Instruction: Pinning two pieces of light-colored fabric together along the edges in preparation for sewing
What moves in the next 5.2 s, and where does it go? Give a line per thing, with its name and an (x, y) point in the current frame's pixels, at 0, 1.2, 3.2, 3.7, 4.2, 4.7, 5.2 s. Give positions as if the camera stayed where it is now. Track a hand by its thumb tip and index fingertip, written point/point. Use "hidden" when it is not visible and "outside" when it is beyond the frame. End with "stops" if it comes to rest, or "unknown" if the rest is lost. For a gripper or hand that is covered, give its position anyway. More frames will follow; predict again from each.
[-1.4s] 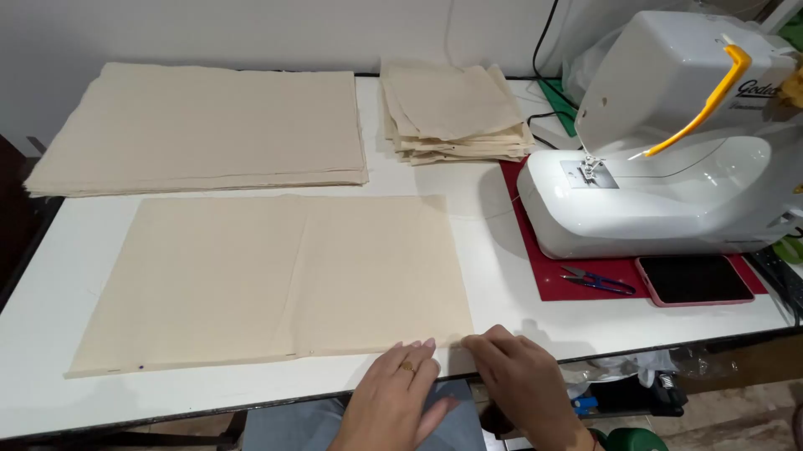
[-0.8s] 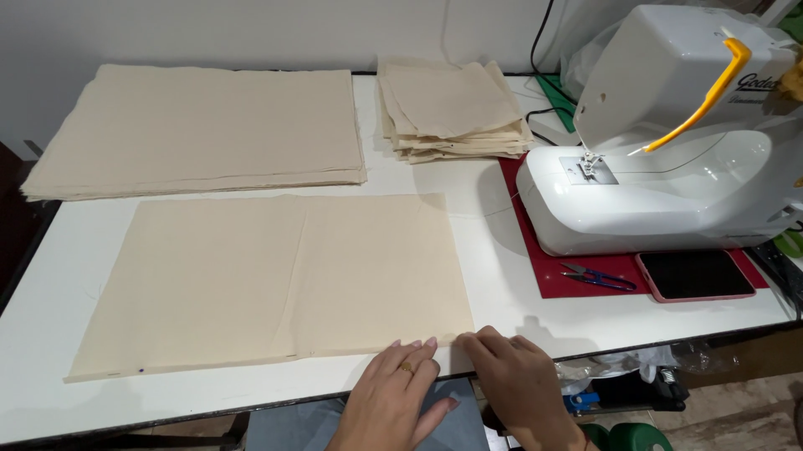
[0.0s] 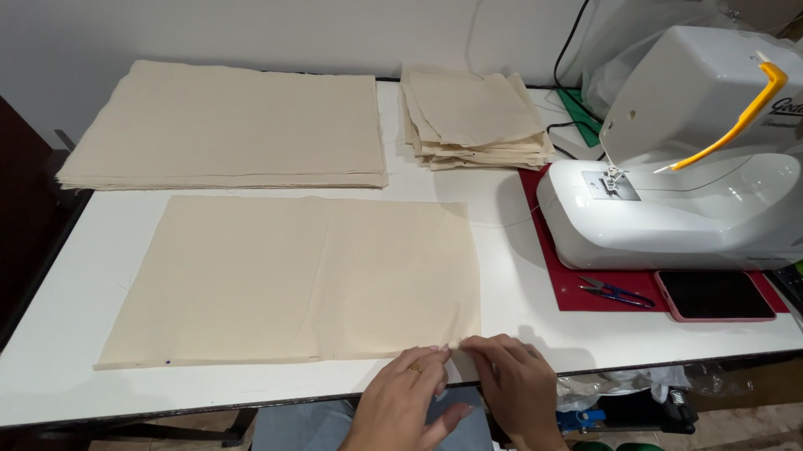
cream fabric piece with pinned hem: (311, 278) (343, 281) (416, 45) (431, 111) stops
left hand: (470, 408)/(439, 389) (261, 344)/(248, 307) unknown
right hand: (475, 348)/(468, 345) (508, 322)/(528, 322) (483, 19)/(484, 15) (410, 97)/(404, 93) (336, 158)/(333, 161) (328, 154)/(331, 152) (344, 125)/(334, 117)

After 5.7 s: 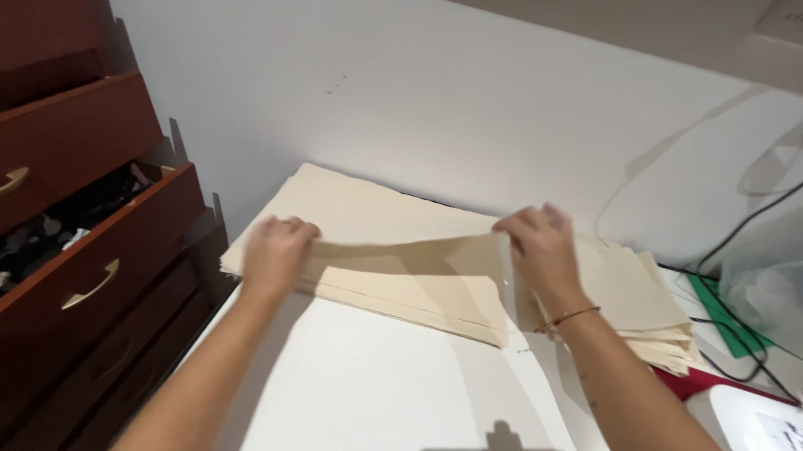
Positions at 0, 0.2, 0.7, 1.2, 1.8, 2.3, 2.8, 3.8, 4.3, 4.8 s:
cream rectangular fabric piece: (391, 232) (445, 260) outside outside outside outside outside stops
left hand: (308, 244)/(318, 239) (310, 297)/(318, 285) outside outside outside outside outside outside outside outside
right hand: (512, 235)/(496, 233) (595, 284)/(583, 282) outside outside outside outside outside outside outside outside

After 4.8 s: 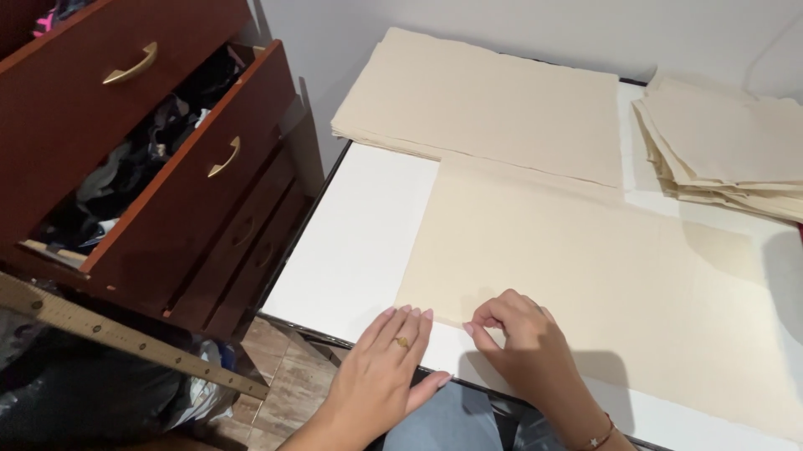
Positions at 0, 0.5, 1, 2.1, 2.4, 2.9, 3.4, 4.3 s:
cream rectangular fabric piece: (596, 283) (597, 283) (598, 282) (599, 280) (600, 279) (597, 277) (599, 279) (547, 275)
left hand: (451, 375)/(430, 312) (471, 411)/(452, 319) (483, 410)/(475, 328) (520, 428)/(513, 342) (540, 437)/(516, 342) (548, 427)/(533, 346) (557, 430)/(550, 352) (523, 430)/(515, 348)
right hand: (471, 329)/(480, 332) (486, 341)/(497, 337) (491, 337)/(502, 342) (524, 350)/(540, 355) (545, 354)/(551, 357) (568, 361)/(574, 364) (592, 369)/(593, 372) (527, 355)/(544, 358)

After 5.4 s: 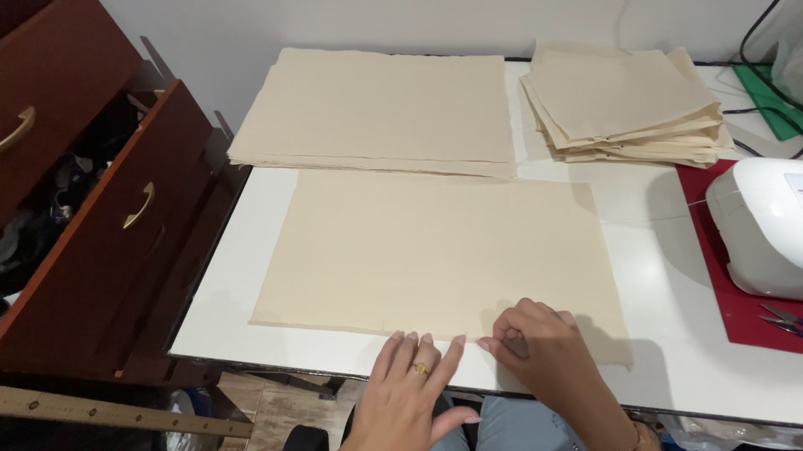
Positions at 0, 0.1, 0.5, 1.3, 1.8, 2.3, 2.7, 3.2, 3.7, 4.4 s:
cream rectangular fabric piece: (443, 257) (441, 256) (439, 256) (433, 254) (430, 255) stops
left hand: (479, 417)/(459, 339) (483, 418)/(461, 339) (503, 427)/(480, 342) (530, 427)/(502, 344) (543, 422)/(527, 345) (569, 431)/(548, 348) (585, 429)/(565, 350) (600, 433)/(578, 351) (615, 436)/(594, 353) (638, 440)/(612, 354)
right hand: (485, 346)/(502, 348) (491, 348)/(506, 350) (503, 349)/(521, 351) (549, 350)/(551, 353) (563, 354)/(570, 356) (569, 355)/(583, 357) (576, 357)/(601, 358) (602, 353)/(619, 361) (632, 358)/(627, 362) (620, 352)/(646, 363)

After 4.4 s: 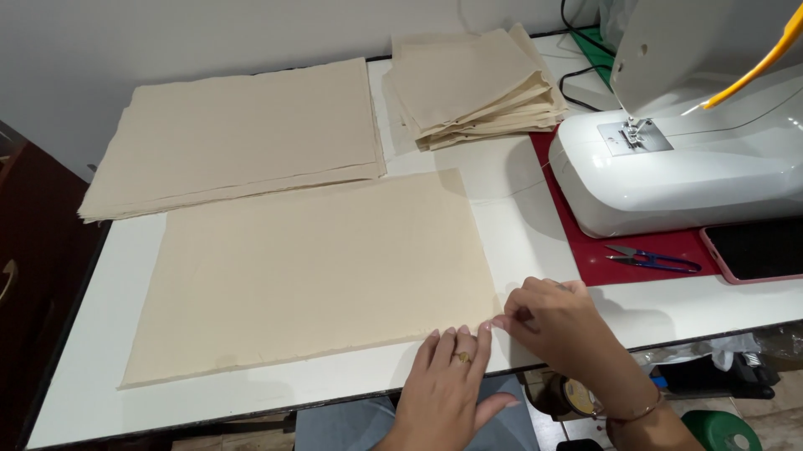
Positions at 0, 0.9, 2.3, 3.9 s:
left hand: (520, 400)/(485, 326) (513, 378)/(492, 323) (496, 348)/(498, 328) unknown
right hand: (497, 320)/(520, 326) (518, 340)/(510, 322) outside outside

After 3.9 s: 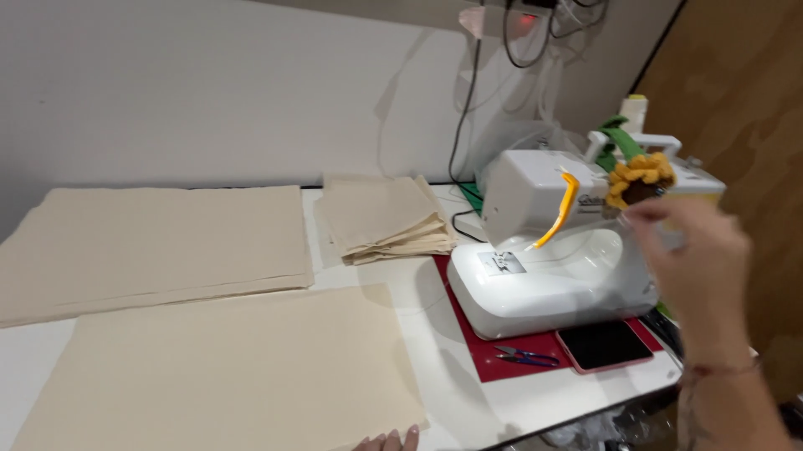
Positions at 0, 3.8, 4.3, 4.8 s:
small bunch of sewing pins: (626, 213) (271, 394) stops

